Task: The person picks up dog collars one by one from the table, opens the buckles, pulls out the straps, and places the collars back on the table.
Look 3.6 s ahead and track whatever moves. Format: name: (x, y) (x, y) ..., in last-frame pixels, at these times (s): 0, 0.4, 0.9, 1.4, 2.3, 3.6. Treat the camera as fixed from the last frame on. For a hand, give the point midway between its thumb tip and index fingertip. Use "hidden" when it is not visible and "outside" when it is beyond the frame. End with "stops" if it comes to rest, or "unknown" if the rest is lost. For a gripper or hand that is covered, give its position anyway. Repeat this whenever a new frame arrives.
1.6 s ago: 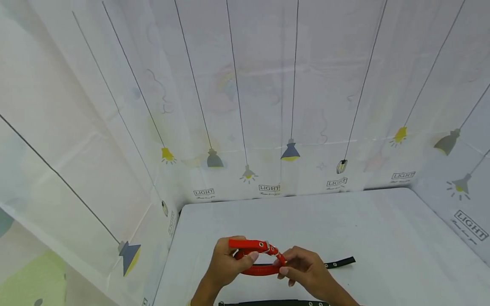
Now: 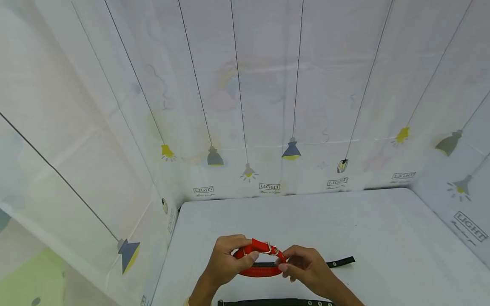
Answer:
red dog collar: (261, 272) (262, 275) (261, 278) (265, 275) (271, 233) (277, 231)
left hand: (263, 248) (267, 249) (264, 246) (261, 244) (233, 228) (234, 226)
right hand: (286, 260) (282, 255) (284, 254) (288, 253) (321, 222) (335, 221)

